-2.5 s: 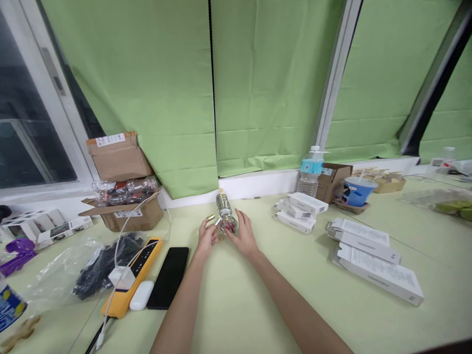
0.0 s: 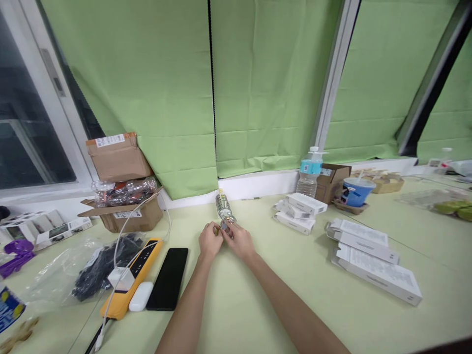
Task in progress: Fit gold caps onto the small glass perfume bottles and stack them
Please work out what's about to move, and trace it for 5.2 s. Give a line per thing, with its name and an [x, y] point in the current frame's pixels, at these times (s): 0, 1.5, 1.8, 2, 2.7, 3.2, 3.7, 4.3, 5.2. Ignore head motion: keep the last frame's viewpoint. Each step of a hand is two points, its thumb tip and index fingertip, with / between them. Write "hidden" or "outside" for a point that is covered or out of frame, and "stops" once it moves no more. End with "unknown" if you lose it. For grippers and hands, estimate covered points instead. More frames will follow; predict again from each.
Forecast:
left hand: [221, 233]/[220, 232] [204, 219]/[213, 224] [220, 226]/[220, 226] [221, 229]/[220, 228] [216, 231]/[217, 235] [223, 239]/[222, 238] [221, 239]/[222, 238] [218, 232]/[220, 231] [217, 227]/[216, 223]
right hand: [225, 232]/[223, 225] [211, 243]/[211, 247] [177, 285]/[177, 281] [170, 292]/[170, 286] [221, 232]/[220, 234] [225, 231]/[224, 230] [226, 235]/[224, 233] [223, 234]/[223, 234] [229, 227]/[231, 225]

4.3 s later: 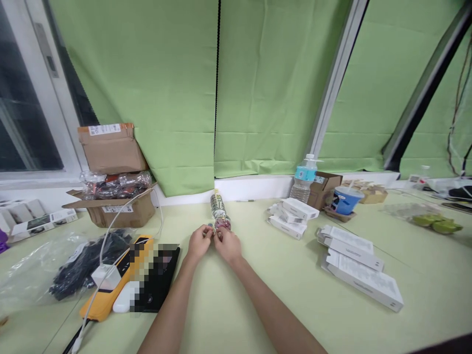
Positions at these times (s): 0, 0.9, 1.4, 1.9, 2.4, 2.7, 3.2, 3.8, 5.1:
gold perfume cap: hidden [207, 226] [208, 226] [209, 223] [215, 221] [216, 221] [216, 220] hidden [221, 224]
left hand: [212, 233]/[214, 232] [211, 227]/[211, 223] [212, 224]/[214, 221] [216, 222]/[216, 219] [220, 221]/[222, 218] [221, 222]/[221, 219] [221, 221]/[221, 219] [220, 223]/[224, 222] [205, 225]/[201, 225]
right hand: [217, 234]/[217, 235] [223, 228]/[226, 226] [222, 230]/[221, 221] [220, 231]/[219, 223] [220, 231]/[217, 222] [221, 230]/[216, 222] [220, 231]/[215, 224] stops

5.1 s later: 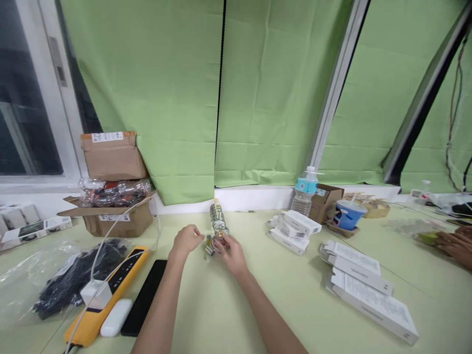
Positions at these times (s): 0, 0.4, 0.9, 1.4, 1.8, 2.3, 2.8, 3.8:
left hand: [203, 237]/[200, 236] [216, 251]/[208, 237] [210, 244]/[217, 237] [207, 227]/[207, 223] [218, 225]/[221, 231] [222, 223]/[226, 227] [222, 224]/[226, 229] [223, 227]/[222, 224]

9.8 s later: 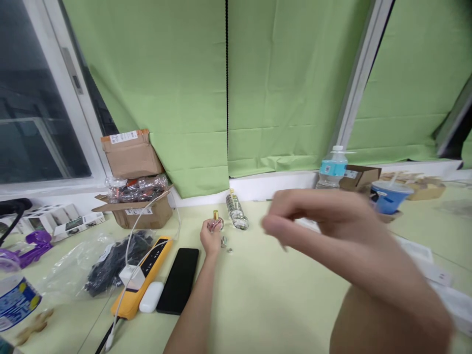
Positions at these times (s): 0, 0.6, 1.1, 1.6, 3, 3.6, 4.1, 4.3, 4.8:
small clear glass perfume bottle: [225, 244] hidden hidden [242, 225] [234, 222] [230, 225] [233, 227] stops
left hand: [219, 225]/[216, 223] [216, 223]/[210, 214] [234, 230]/[234, 220] [240, 237]/[236, 218] [240, 236]/[233, 217] [239, 231]/[232, 217] [238, 230]/[235, 224] stops
right hand: [252, 222]/[258, 235] [231, 257]/[233, 251] [243, 239]/[242, 238] [242, 213]/[241, 215] [238, 212]/[235, 209] [237, 216]/[233, 213] [236, 219]/[234, 215] [236, 219]/[233, 215] [238, 222]/[234, 215]

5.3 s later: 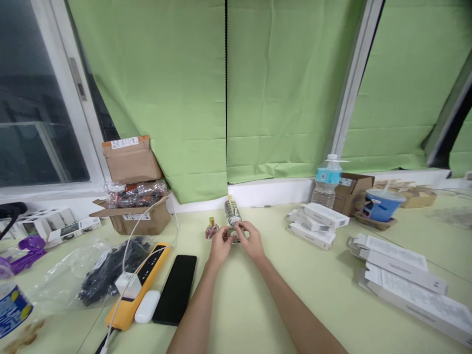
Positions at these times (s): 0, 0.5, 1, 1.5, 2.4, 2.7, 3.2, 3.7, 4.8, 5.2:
left hand: [236, 237]/[233, 230] [236, 236]/[233, 230] [237, 237]/[233, 230] [237, 236]/[234, 230] [237, 237]/[233, 232] [237, 237]/[233, 232] [237, 236]/[230, 234] [216, 222]/[226, 227] [224, 226]/[226, 226] [237, 240]/[235, 230]
right hand: [238, 228]/[235, 224] [237, 226]/[234, 225] [237, 227]/[234, 226] [235, 227]/[234, 227] [236, 222]/[233, 232] [236, 221]/[232, 230] [243, 221]/[237, 227] [223, 242]/[223, 247] [236, 225]/[231, 222] [241, 213]/[240, 223]

